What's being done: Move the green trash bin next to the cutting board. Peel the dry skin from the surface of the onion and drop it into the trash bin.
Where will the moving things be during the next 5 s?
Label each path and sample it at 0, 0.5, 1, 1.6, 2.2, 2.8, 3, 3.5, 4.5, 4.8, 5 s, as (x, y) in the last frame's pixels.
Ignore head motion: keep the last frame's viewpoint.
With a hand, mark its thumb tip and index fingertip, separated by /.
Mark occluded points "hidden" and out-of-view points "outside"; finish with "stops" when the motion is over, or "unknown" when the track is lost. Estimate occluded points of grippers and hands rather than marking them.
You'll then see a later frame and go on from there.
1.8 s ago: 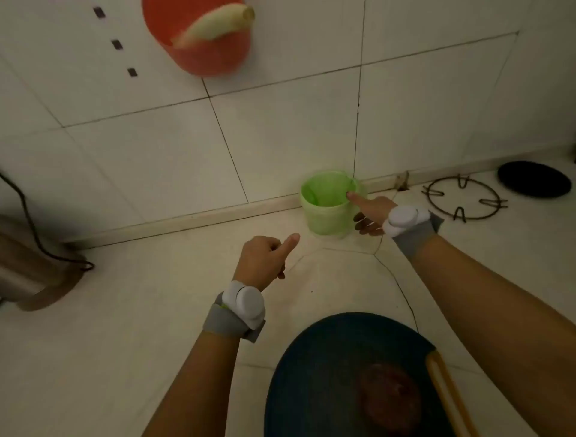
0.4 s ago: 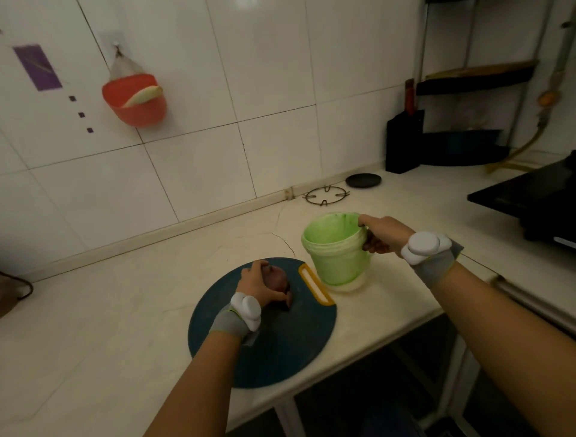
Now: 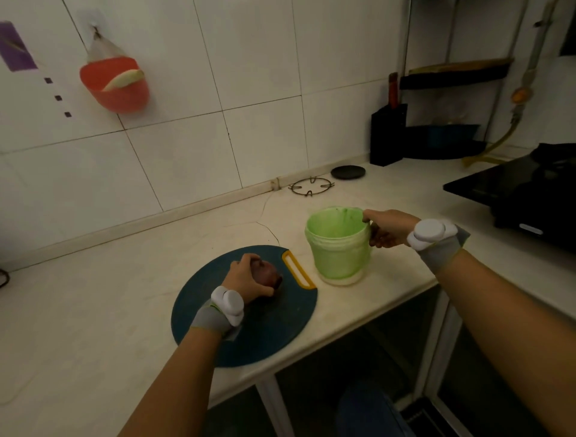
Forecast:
red onion: (265, 274) (260, 274) (259, 273) (262, 274) (255, 264) (249, 275) (251, 279) (266, 286) (260, 280) stops
tuft of dry onion roots: hidden hidden hidden hidden (265, 264) (253, 278) (254, 284) (263, 289) (255, 283) stops
left hand: (273, 291)/(260, 258) (274, 283)/(249, 257) (274, 279)/(251, 256) (259, 265)/(267, 259) (242, 251)/(265, 249) (232, 262)/(255, 262) (236, 264)/(261, 263) (253, 263)/(278, 270) (244, 262)/(274, 271) (242, 263)/(268, 268) (241, 263)/(267, 269)
right hand: (362, 220)/(368, 238) (313, 217)/(320, 216) (266, 265)/(266, 253) (273, 255)/(267, 246) (312, 210)/(307, 208) (274, 244)/(273, 219) (263, 293)/(243, 251) (268, 285)/(261, 264) (317, 215)/(314, 213) (308, 221)/(310, 214) (271, 270)/(268, 244)

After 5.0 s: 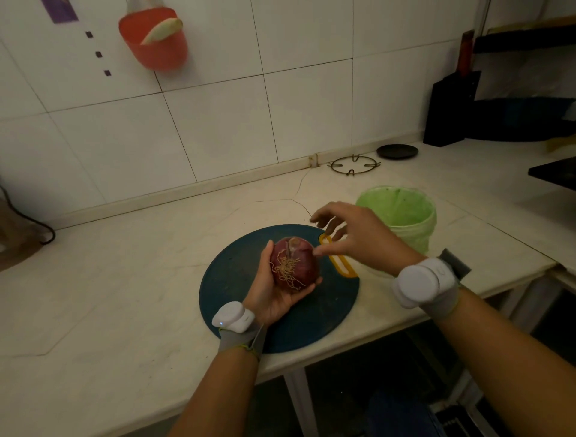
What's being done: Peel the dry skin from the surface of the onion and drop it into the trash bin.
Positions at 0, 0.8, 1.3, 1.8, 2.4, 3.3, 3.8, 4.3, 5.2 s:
red onion: (294, 263) (296, 263) (296, 262) (290, 258) (292, 257) (281, 261) (277, 257) (288, 237) (302, 227)
tuft of dry onion roots: (286, 267) (292, 267) (293, 265) (289, 258) (290, 257) (277, 261) (294, 228) (313, 192) hidden
left hand: (276, 242)/(305, 251) (278, 242)/(306, 247) (276, 241)/(305, 247) (271, 242)/(303, 248) (272, 241)/(298, 250) (265, 243)/(298, 243) (263, 245)/(294, 243) (271, 228)/(285, 224) (283, 208)/(311, 212)
right hand: (312, 253)/(310, 222) (302, 248)/(302, 246) (303, 249)/(304, 247) (303, 262)/(298, 260) (379, 205)/(378, 188) (275, 259)/(263, 247) (276, 240)/(268, 236) (309, 198)/(302, 197) (328, 211)/(326, 171)

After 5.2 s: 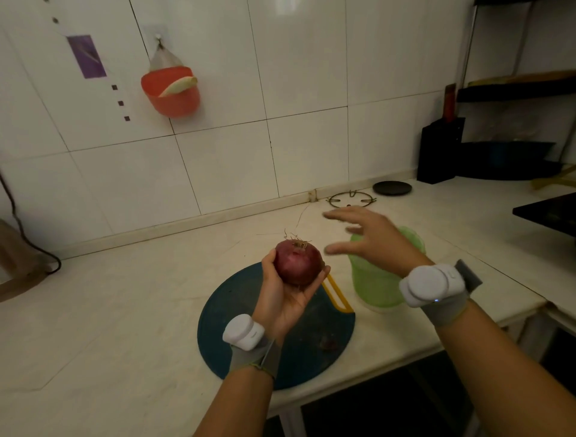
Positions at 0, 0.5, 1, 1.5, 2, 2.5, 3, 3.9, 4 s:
red onion: (298, 263) (301, 272) (301, 254) (300, 265) (282, 280) (279, 293) (288, 289) (290, 293) (290, 294)
left hand: (280, 245)/(307, 249) (284, 251)/(318, 266) (306, 244)/(299, 235) (295, 253)/(303, 250) (275, 264)/(277, 264) (265, 275)/(278, 275) (274, 275)/(286, 272) (277, 280)/(296, 278) (276, 280)/(291, 278)
right hand: (322, 249)/(320, 212) (295, 252)/(288, 247) (317, 214)/(308, 218) (393, 236)/(380, 229) (326, 280)/(326, 267) (327, 352)/(319, 337) (366, 234)/(367, 229) (290, 298)/(293, 276) (289, 298)/(294, 280)

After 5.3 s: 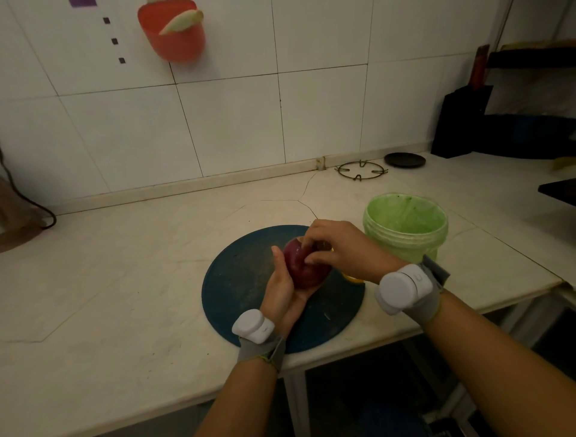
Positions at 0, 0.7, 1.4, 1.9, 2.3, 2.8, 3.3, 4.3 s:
red onion: (306, 262) (306, 259) (306, 255) (304, 258) (302, 258) (306, 260) (304, 260) (296, 257)
left hand: (277, 245)/(304, 244) (289, 243)/(308, 244) (283, 243)/(308, 240) (288, 243)/(315, 246) (276, 245)/(315, 248) (278, 245)/(315, 246) (276, 246)/(316, 248) (292, 241)/(307, 245)
right hand: (303, 258)/(301, 249) (362, 200)/(367, 192) (307, 282)/(297, 240) (307, 288)/(307, 249) (304, 285)/(304, 249) (304, 252)/(304, 246) (303, 270)/(303, 246) (316, 268)/(316, 253)

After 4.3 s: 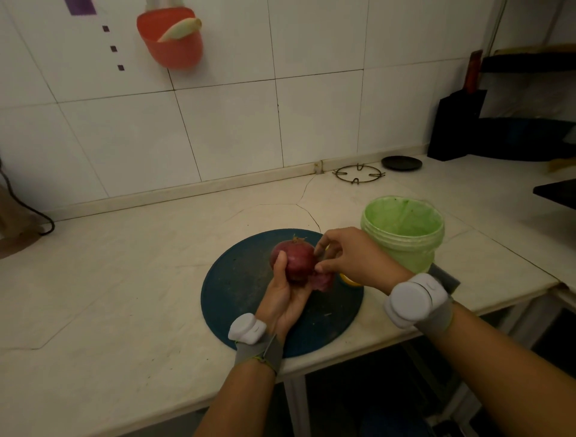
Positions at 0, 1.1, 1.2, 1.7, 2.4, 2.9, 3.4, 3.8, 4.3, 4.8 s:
red onion: (294, 260) (295, 255) (295, 255) (298, 257) (309, 257) (311, 260) (299, 259) (305, 259) (304, 258) (298, 257)
left hand: (290, 245)/(305, 248) (301, 261)/(306, 247) (303, 262)/(308, 249) (301, 258)/(306, 247) (299, 255)/(327, 248) (297, 253)/(332, 253) (281, 251)/(320, 252) (286, 251)/(318, 253) (292, 246)/(318, 248) (285, 247)/(318, 250)
right hand: (314, 271)/(314, 257) (305, 266)/(315, 235) (303, 263)/(312, 238) (313, 258)/(311, 252) (399, 199)/(391, 198) (358, 206)/(356, 198) (307, 279)/(317, 257) (313, 278)/(323, 251) (312, 274)/(319, 247) (314, 263)/(318, 245)

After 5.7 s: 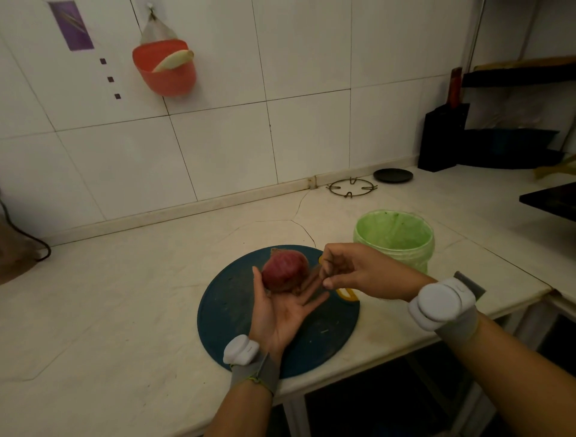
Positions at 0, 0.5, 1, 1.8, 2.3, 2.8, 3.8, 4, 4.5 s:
red onion: (285, 270) (296, 275) (300, 278) (297, 275) (299, 277) (303, 274) (296, 272) stops
red onion skin piece: (325, 271) (398, 237) hidden hidden hidden hidden hidden hidden hidden
left hand: (260, 265)/(308, 263) (276, 261)/(312, 267) (290, 278)/(314, 268) (289, 271)/(313, 268) (289, 271)/(314, 268) (294, 269)/(318, 268) (285, 271)/(304, 263) stops
right hand: (324, 284)/(327, 275) (388, 211)/(385, 211) (310, 296)/(314, 267) (312, 287)/(318, 267) (301, 296)/(314, 269) (304, 292)/(312, 264) (313, 262)/(318, 262) (312, 264)/(315, 264) (306, 281)/(316, 281)

